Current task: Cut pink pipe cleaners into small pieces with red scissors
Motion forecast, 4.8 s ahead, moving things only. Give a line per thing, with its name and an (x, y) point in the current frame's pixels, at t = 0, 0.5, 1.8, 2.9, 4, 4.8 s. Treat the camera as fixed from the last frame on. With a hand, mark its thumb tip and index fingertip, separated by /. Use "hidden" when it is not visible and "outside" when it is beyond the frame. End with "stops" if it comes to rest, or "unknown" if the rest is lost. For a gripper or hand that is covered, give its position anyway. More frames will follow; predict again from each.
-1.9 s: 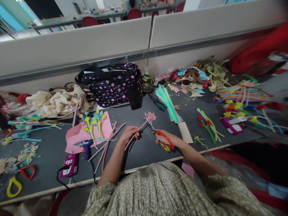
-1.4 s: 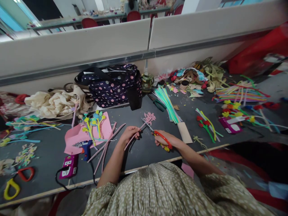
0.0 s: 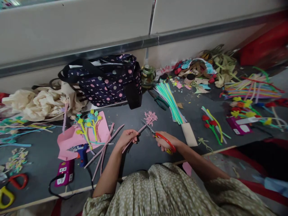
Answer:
right hand: (155, 139)/(153, 139) (153, 138)/(154, 140) (155, 142)/(154, 141) (153, 139)/(157, 144) (152, 139)/(154, 140) (158, 142)/(154, 137)

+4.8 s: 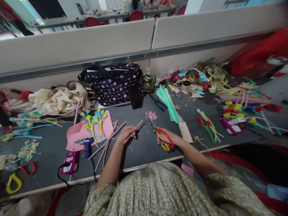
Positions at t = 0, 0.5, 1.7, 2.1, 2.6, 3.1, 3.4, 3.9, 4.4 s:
small bunch of pink pipe cleaners: (135, 130) (137, 132) (139, 130) (139, 130) (139, 130) (138, 129) (138, 128) (141, 129) (141, 130)
left hand: (137, 128)/(137, 130) (141, 128)/(141, 130) (144, 127)/(143, 130) (143, 127)/(142, 130) (139, 130)/(139, 133) (139, 129)/(139, 132) (138, 129)/(138, 132) (142, 129)/(141, 133) (142, 129)/(141, 133)
right hand: (157, 137)/(154, 133) (156, 137)/(154, 135) (154, 135)/(153, 135) (154, 134)/(153, 135) (153, 134)/(152, 134) (152, 132)/(153, 136) (156, 137)/(153, 133) stops

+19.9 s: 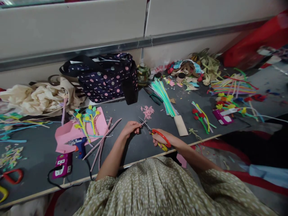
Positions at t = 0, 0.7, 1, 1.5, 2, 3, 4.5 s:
red and yellow handled scissors: (155, 134) (155, 133) (155, 133) (154, 133) (163, 130) (158, 137) (158, 137)
small bunch of pink pipe cleaners: (141, 125) (142, 124) (142, 124) (140, 123) (139, 117) hidden hidden
left hand: (143, 124)/(141, 128) (143, 124)/(141, 128) (143, 124)/(141, 128) (141, 123)/(140, 127) (138, 117)/(137, 115) (141, 120)/(139, 118) (112, 132)/(113, 129)
right hand: (152, 136)/(150, 137) (151, 136)/(150, 137) (151, 136)/(150, 136) (151, 136)/(150, 136) (162, 132)/(159, 128) (165, 110)/(160, 108) (150, 112)/(148, 112)

